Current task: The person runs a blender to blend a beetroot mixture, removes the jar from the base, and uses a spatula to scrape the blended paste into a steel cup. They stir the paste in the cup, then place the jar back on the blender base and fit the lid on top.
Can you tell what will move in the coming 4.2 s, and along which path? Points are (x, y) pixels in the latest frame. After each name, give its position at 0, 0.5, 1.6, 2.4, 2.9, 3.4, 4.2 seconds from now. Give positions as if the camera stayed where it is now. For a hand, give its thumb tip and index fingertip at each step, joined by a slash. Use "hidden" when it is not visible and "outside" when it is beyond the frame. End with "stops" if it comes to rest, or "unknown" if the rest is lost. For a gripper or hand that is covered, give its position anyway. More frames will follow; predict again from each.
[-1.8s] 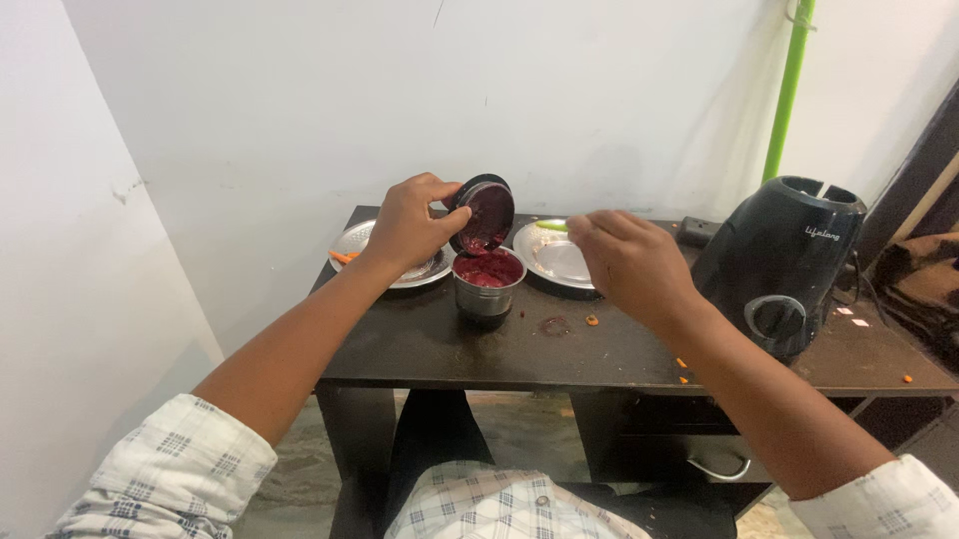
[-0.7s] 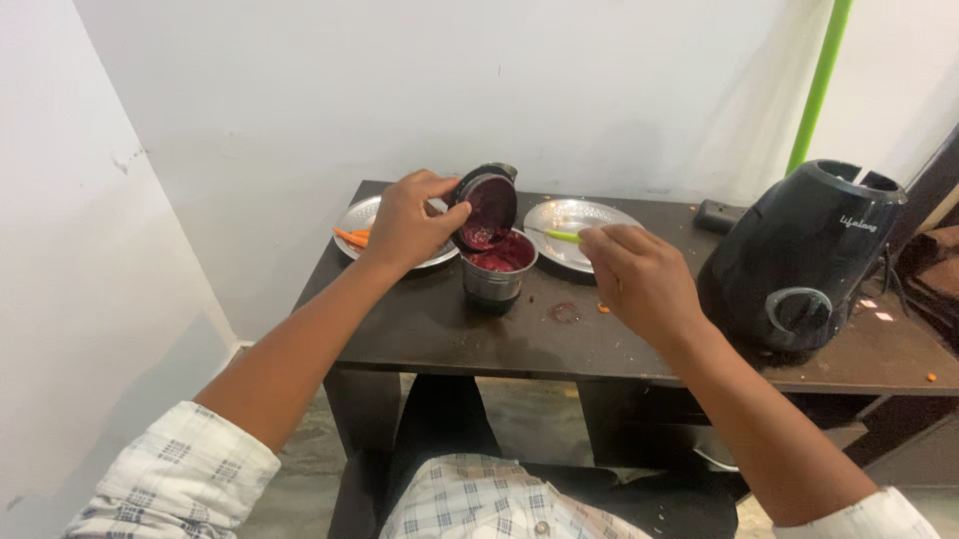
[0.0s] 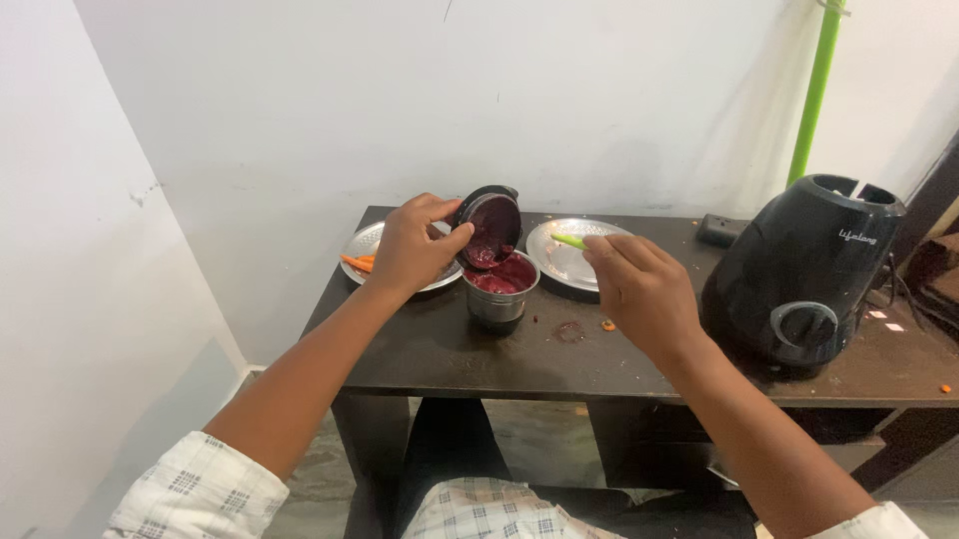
knife with green handle: (557, 237) (533, 219) (535, 252) (554, 258) (559, 251) (572, 241) (553, 262)
left hand: (469, 228)/(460, 201) (461, 230)/(457, 207) (455, 227)/(459, 204) (473, 233)/(476, 203) (475, 239)/(479, 207) (483, 240)/(485, 207) (475, 233)/(478, 203)
right hand: (588, 255)/(586, 243) (570, 230)/(563, 217) (579, 252)/(572, 243) (593, 270)/(591, 256) (597, 259)/(593, 245) (611, 252)/(605, 244) (596, 270)/(592, 258)

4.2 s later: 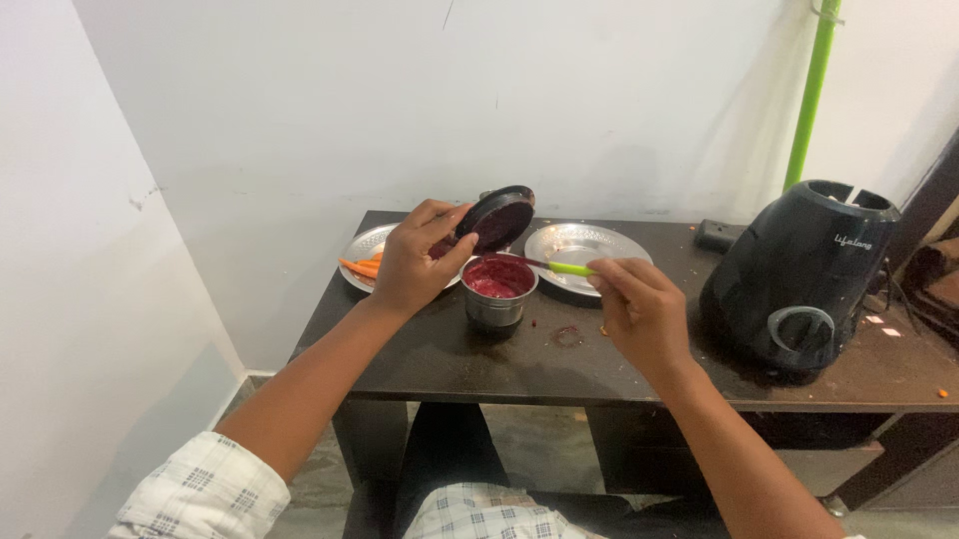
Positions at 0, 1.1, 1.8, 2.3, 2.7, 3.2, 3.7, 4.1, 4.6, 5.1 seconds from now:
knife with green handle: (551, 266) (563, 232) (554, 262) (569, 260) (577, 245) (556, 257) (545, 274) (563, 271) (559, 209) (560, 219)
left hand: (474, 238)/(476, 208) (463, 226)/(457, 198) (473, 235)/(471, 206) (470, 230)/(466, 199) (472, 234)/(467, 203) (478, 235)/(477, 202) (479, 234)/(475, 202) (470, 233)/(464, 203) stops
right hand: (594, 275)/(590, 263) (602, 243)/(597, 236) (596, 273)/(593, 258) (610, 272)/(607, 257) (615, 257)/(616, 247) (592, 266)/(593, 254) (584, 282)/(580, 270) (598, 277)/(594, 267) (600, 216)/(599, 207) (604, 226)/(600, 216)

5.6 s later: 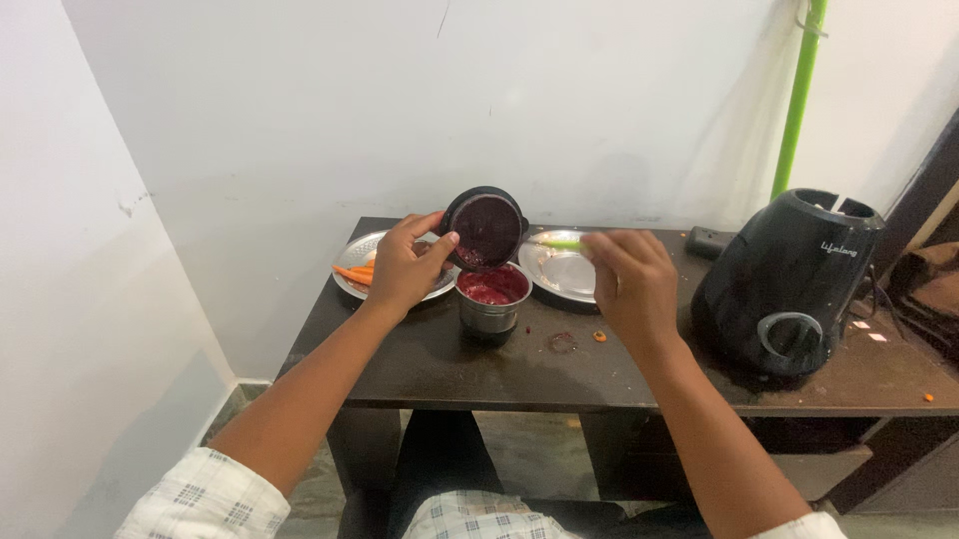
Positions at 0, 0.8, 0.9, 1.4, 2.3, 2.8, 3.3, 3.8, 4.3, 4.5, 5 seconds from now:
knife with green handle: (551, 243) (537, 237) (535, 247) (548, 255) (548, 254) (545, 261) (543, 265) (544, 262) (549, 252) (543, 265) (548, 269)
right hand: (590, 249)/(584, 239) (581, 244)/(576, 233) (578, 250)/(573, 241) (586, 264)/(583, 251) (586, 263)/(583, 248) (583, 269)/(582, 252) (582, 273)/(581, 256) (583, 271)/(580, 256) (586, 265)/(582, 250) (582, 273)/(581, 258) (588, 282)/(587, 268)

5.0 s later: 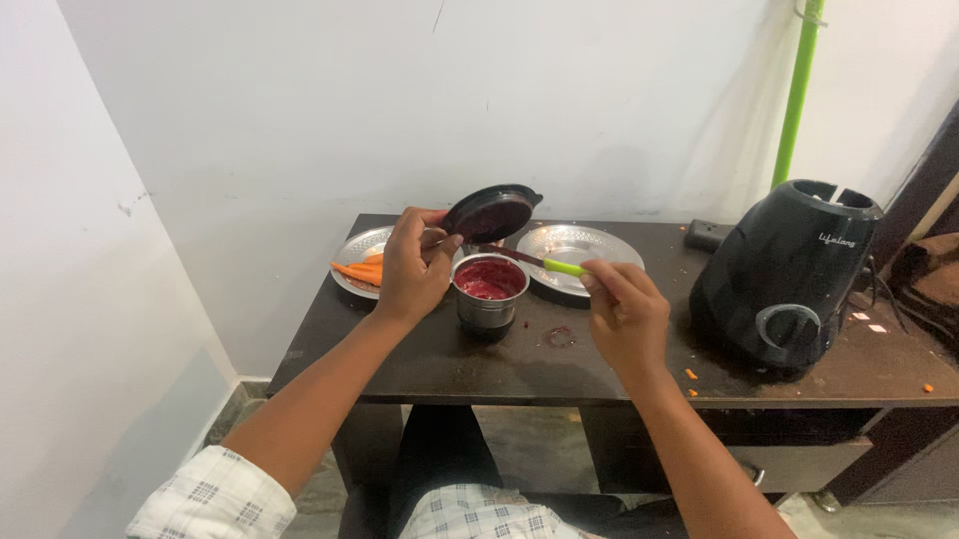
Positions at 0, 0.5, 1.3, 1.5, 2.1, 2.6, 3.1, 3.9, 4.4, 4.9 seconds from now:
black round blender jar lid: (490, 214) (482, 202) (505, 215) (508, 215) (498, 212) (499, 215) (495, 208) (505, 203) (511, 204) (510, 210)
knife with green handle: (547, 264) (578, 246) (549, 260) (547, 263) (558, 235) (543, 245) (554, 247) (552, 254) (559, 260) (553, 246)
left hand: (457, 237)/(448, 217) (457, 233)/(442, 221) (475, 239)/(464, 219) (477, 238)/(466, 219) (463, 236)/(456, 220) (462, 236)/(457, 220) (463, 233)/(454, 218) (474, 230)/(459, 214) stops
right hand: (587, 277)/(586, 262) (614, 260)/(617, 247) (588, 265)/(589, 257) (585, 268)/(586, 260) (599, 246)/(600, 234) (583, 253)/(579, 241) (592, 257)/(590, 246) (591, 267)/(588, 255) (595, 274)/(591, 261) (591, 259)/(589, 249)

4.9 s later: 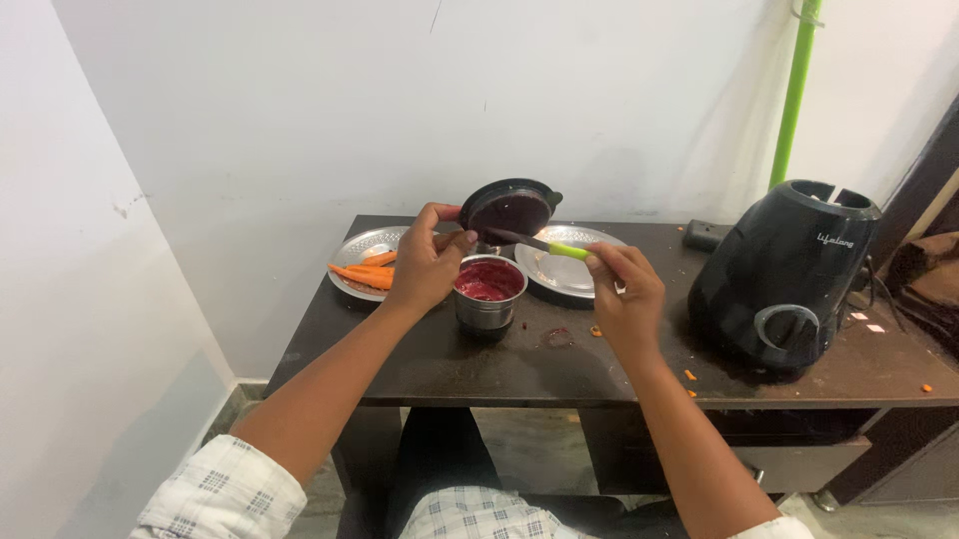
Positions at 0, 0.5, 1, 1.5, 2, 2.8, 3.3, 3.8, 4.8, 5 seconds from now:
knife with green handle: (551, 247) (558, 260) (561, 259) (563, 261) (569, 270) (547, 271) (570, 215) (561, 218) (565, 210) (560, 237)
right hand: (589, 260)/(587, 250) (594, 272)/(591, 260) (597, 273)/(594, 261) (599, 275)/(601, 262) (605, 285)/(609, 272) (585, 281)/(587, 270) (609, 233)/(606, 222) (597, 233)/(595, 221) (608, 223)/(602, 216) (596, 233)/(589, 228)

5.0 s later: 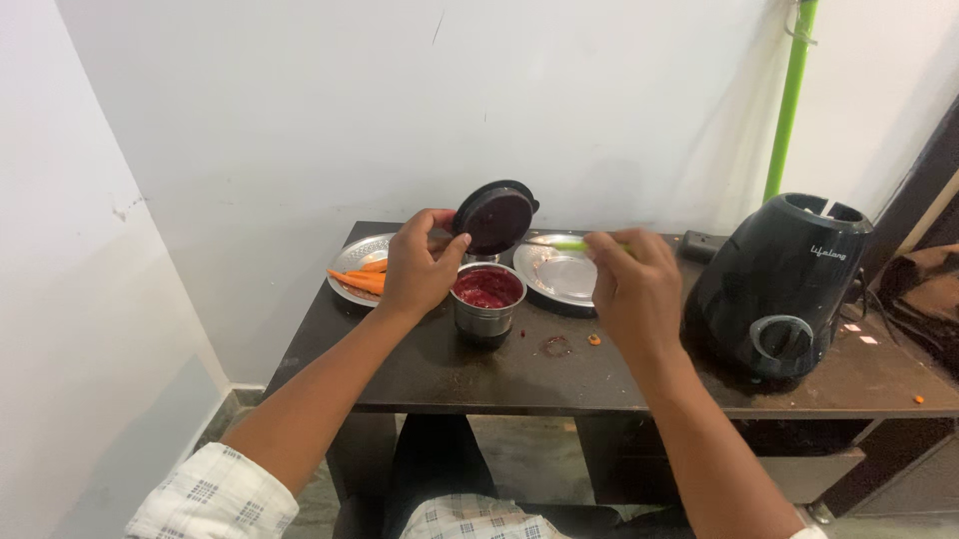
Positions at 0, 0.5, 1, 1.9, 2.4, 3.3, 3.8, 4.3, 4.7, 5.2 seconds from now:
black round blender jar lid: (493, 219) (499, 217) (497, 216) (488, 209) (506, 229) (510, 236) (468, 207) (462, 207) (469, 215) (487, 210)
knife with green handle: (557, 246) (543, 247) (545, 255) (560, 242) (573, 161) (536, 134) (528, 187) (527, 211) (533, 227) (551, 205)
left hand: (464, 237)/(456, 219) (463, 237)/(457, 220) (463, 234)/(457, 218) (456, 234)/(446, 219) (471, 249)/(464, 225) (479, 222)/(492, 212) (442, 210)/(444, 201) (443, 211)/(439, 204) (448, 218)/(442, 208) (454, 219)/(460, 210)
right hand: (594, 242)/(586, 237) (581, 252)/(577, 240) (584, 265)/(581, 251) (598, 258)/(599, 244) (588, 200)/(583, 191) (565, 156)/(563, 150) (563, 182)/(554, 181) (562, 203)/(553, 199) (576, 218)/(557, 211) (591, 213)/(584, 204)

